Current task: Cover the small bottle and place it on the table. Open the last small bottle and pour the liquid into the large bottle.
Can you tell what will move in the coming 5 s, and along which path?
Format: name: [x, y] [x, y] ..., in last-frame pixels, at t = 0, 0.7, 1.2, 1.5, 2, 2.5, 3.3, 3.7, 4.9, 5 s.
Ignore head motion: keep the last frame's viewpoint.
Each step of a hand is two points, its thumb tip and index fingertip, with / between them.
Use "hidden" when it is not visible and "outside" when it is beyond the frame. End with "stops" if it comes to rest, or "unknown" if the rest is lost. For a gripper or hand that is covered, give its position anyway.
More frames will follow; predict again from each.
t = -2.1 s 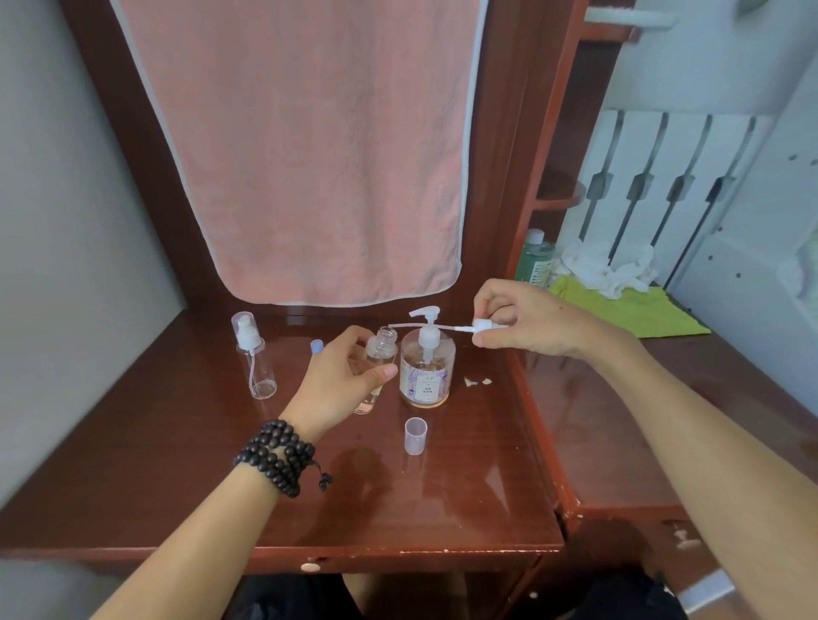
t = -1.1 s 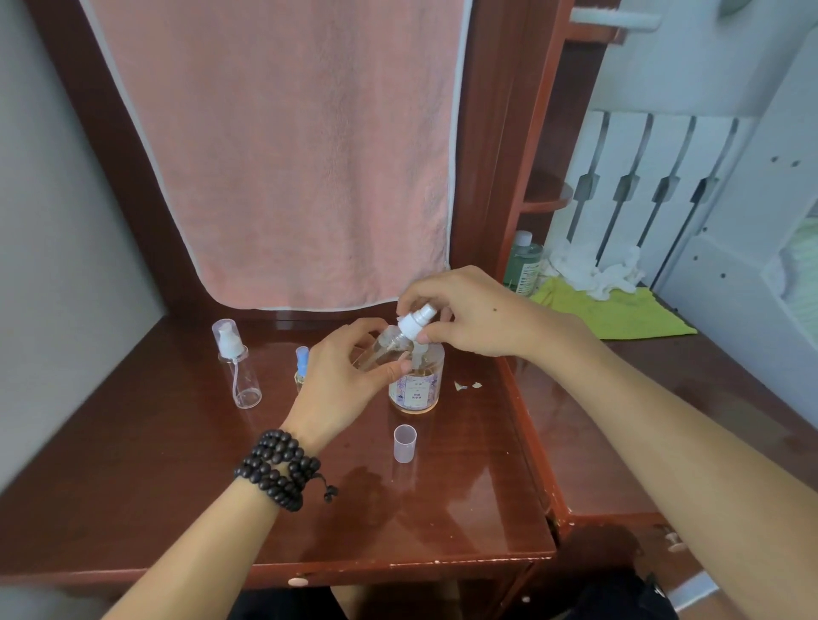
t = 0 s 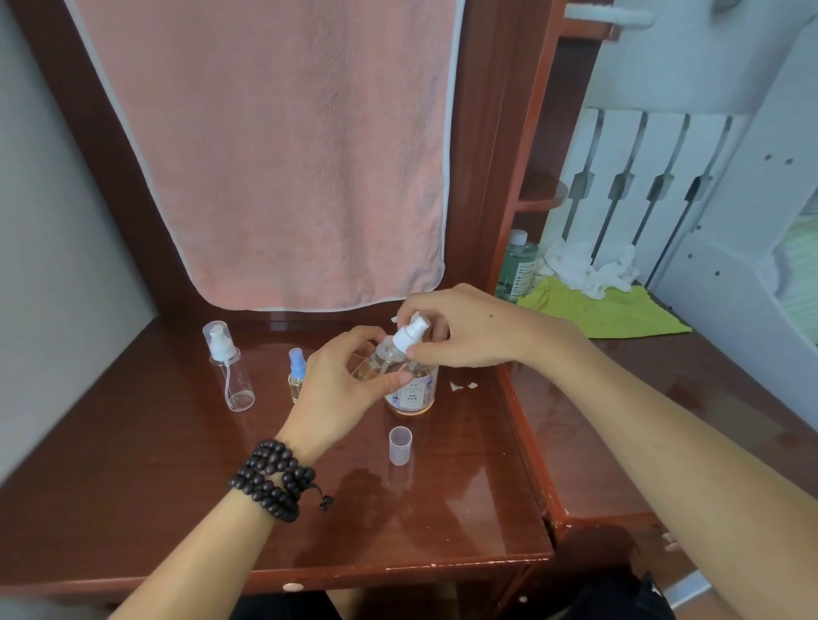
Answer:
small clear plastic bottle: [376, 364] [377, 361] [344, 362] [337, 382] [354, 398] [349, 394] [321, 382] [319, 376] [308, 354] [308, 354]
white spray nozzle with tube: [408, 336] [413, 331] [379, 339] [351, 335] [369, 346] [361, 339] [319, 342] [320, 339] [306, 337] [306, 337]
translucent plastic cap: [400, 445] [400, 445] [400, 445] [397, 445] [387, 304] [363, 324] [312, 334] [314, 329] [305, 331] [305, 331]
small clear plastic bottle: [234, 382] [234, 382] [234, 382] [234, 382] [234, 382] [234, 382] [234, 382] [233, 382] [358, 388] [349, 382]
white spray nozzle with tube: [221, 344] [221, 344] [221, 344] [221, 344] [221, 344] [221, 344] [221, 344] [223, 344] [376, 339] [360, 328]
translucent plastic cap: [217, 335] [217, 335] [217, 335] [217, 335] [217, 335] [217, 335] [217, 335] [220, 334] [442, 272] [448, 287]
left hand: [413, 374]/[394, 341] [410, 373]/[396, 339] [376, 373]/[362, 340] [360, 371]/[348, 344] [378, 384]/[371, 363] [370, 376]/[366, 355] [197, 353]/[167, 342] [247, 371]/[219, 342] [372, 375]/[373, 352] [361, 368]/[357, 342]
right hand: [404, 348]/[408, 335] [396, 335]/[406, 338] [396, 334]/[389, 334] [398, 455]/[379, 431] [388, 306]/[378, 294] [362, 334]/[372, 313] [323, 340]/[320, 324] [327, 335]/[321, 319] [402, 279]/[416, 282] [405, 305]/[424, 297]

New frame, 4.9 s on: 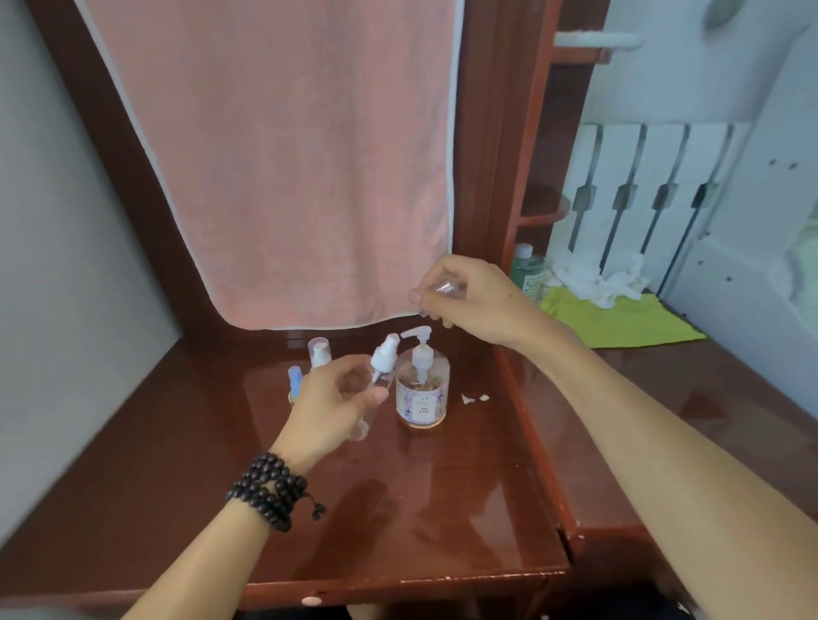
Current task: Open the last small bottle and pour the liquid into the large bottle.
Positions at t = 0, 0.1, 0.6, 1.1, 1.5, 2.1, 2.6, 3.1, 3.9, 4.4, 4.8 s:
small clear plastic bottle: [369, 403] [361, 396] [349, 403] [368, 388] [364, 392] [363, 397] [343, 388] [329, 376] [362, 375] [386, 349] [392, 356]
white spray nozzle with tube: [386, 354] [371, 344] [362, 353] [402, 364] [406, 364] [412, 368] [469, 352] [440, 440] [445, 458] stops
translucent plastic cap: [446, 289] [452, 302] [412, 463] stops
left hand: [383, 389]/[384, 367] [372, 382]/[368, 358] [367, 386]/[362, 360] [399, 391]/[392, 360] [395, 392]/[391, 365] [398, 397]/[395, 369] [362, 379]/[354, 363] [344, 363]/[328, 341] [381, 370]/[372, 350] [399, 357]/[398, 330] [398, 365]/[404, 353]
right hand: [408, 296]/[422, 299] [412, 321]/[431, 313] [416, 473]/[414, 460] [390, 351]/[402, 359] [414, 373]/[392, 341] [411, 379]/[400, 354] [471, 355]/[471, 349] [442, 455]/[436, 440] [460, 358]/[458, 366] [417, 311]/[421, 320] [426, 330]/[415, 324]

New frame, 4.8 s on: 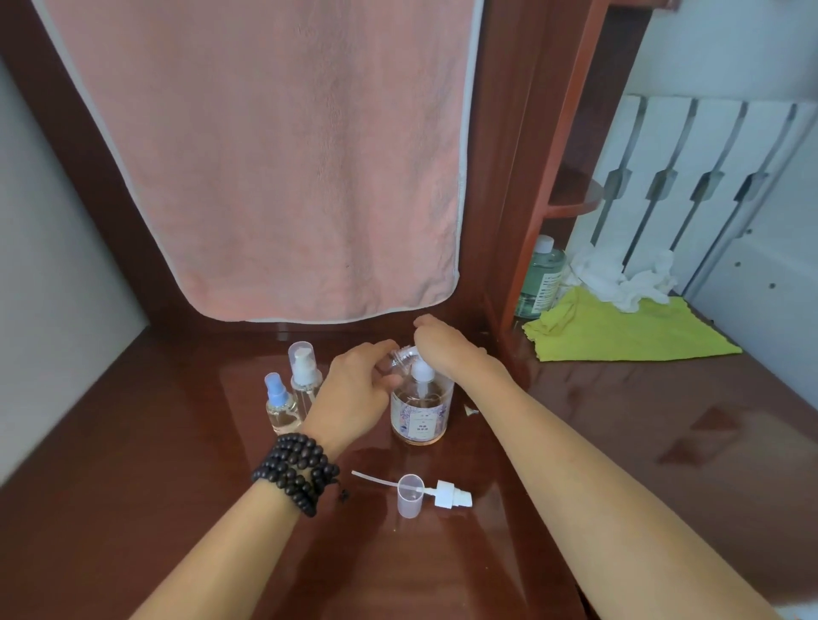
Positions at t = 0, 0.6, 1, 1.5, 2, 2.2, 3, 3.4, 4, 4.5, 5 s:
left hand: [394, 376]/[401, 362] [397, 360]/[400, 344] [397, 366]/[402, 346] [397, 363]/[399, 342] [397, 362]/[401, 340] [396, 372]/[402, 351] [394, 362]/[397, 343] [397, 361]/[399, 340] [395, 371]/[404, 350] stops
right hand: [427, 333]/[414, 323] [424, 318]/[416, 318] [423, 330]/[411, 328] [425, 320]/[417, 317] [425, 317]/[419, 323] [424, 332]/[413, 325] [420, 316]/[412, 322] [418, 318]/[408, 326] [430, 327]/[426, 291] [418, 336]/[421, 328] [420, 341]/[423, 329]

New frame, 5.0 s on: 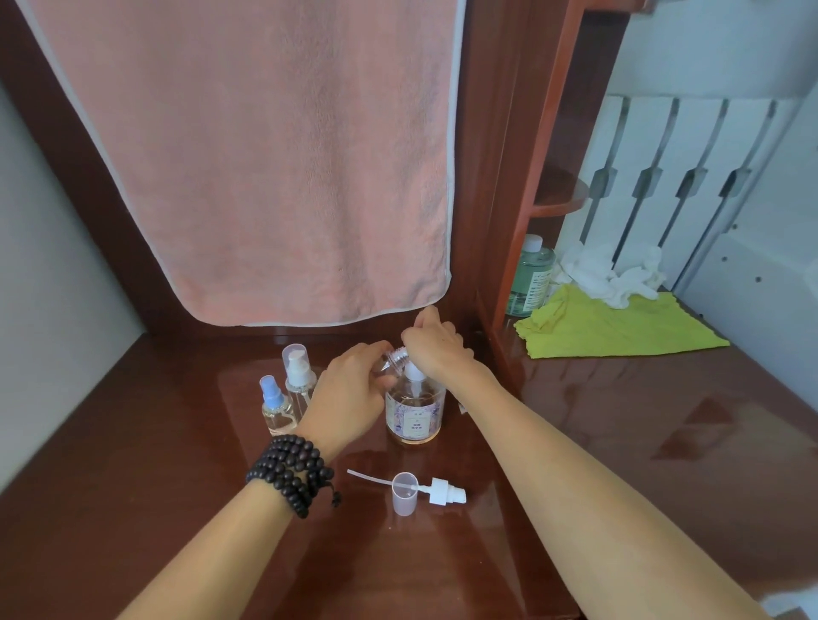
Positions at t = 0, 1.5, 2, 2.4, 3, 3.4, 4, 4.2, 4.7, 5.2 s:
right hand: [413, 341]/[416, 329] [413, 338]/[420, 323] [415, 332]/[421, 318] [418, 338]/[418, 329] [413, 311]/[427, 309] [416, 319]/[423, 321] [415, 315]/[423, 316] [417, 310]/[422, 314] [412, 312]/[419, 316] [416, 315]/[419, 322]

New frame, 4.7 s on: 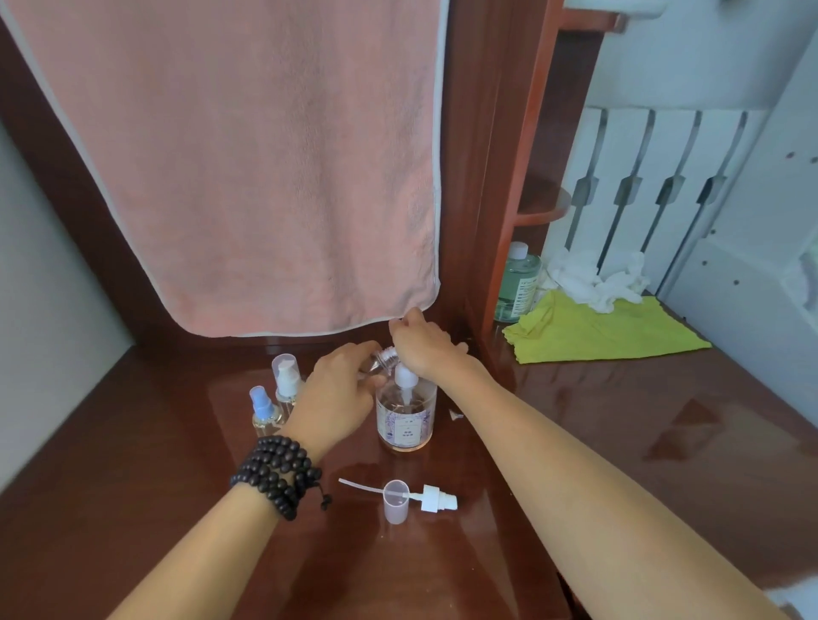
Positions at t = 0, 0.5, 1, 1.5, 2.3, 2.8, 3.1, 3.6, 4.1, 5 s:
right hand: [402, 320]/[409, 324] [405, 323]/[409, 330] [410, 324]/[410, 332] [410, 327]/[409, 339] [403, 318]/[403, 332] [403, 315]/[404, 328] [410, 335]/[405, 353] [407, 329]/[402, 341] [408, 331]/[400, 349] [408, 326]/[410, 334]

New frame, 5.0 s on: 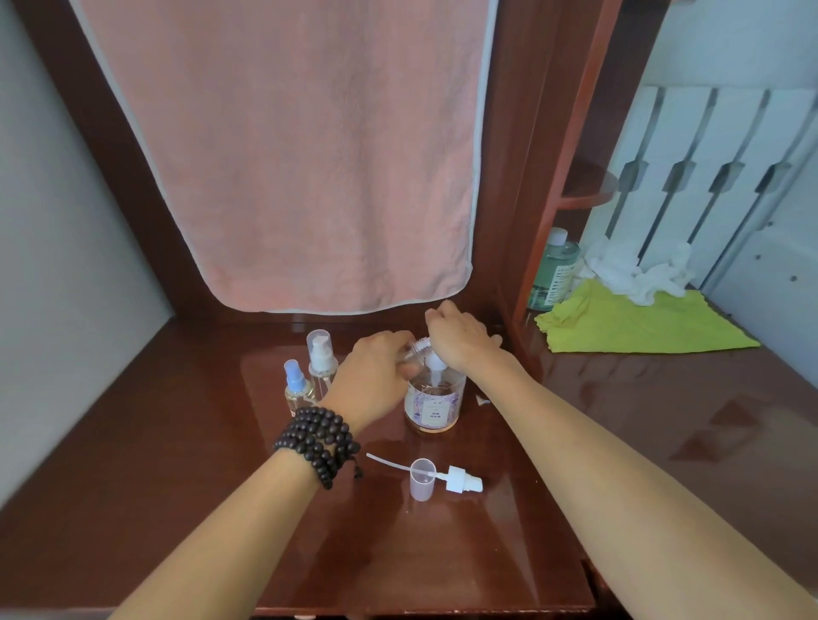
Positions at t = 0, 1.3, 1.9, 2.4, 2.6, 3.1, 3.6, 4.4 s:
left hand: [409, 363]/[415, 350] [408, 352]/[415, 330] [412, 360]/[416, 343] stops
right hand: [439, 309]/[440, 317] [432, 290]/[438, 303] [434, 302]/[436, 314] [432, 301]/[436, 312] [432, 297]/[437, 310] [433, 296]/[434, 310] [436, 294]/[437, 309] [440, 301]/[438, 312]

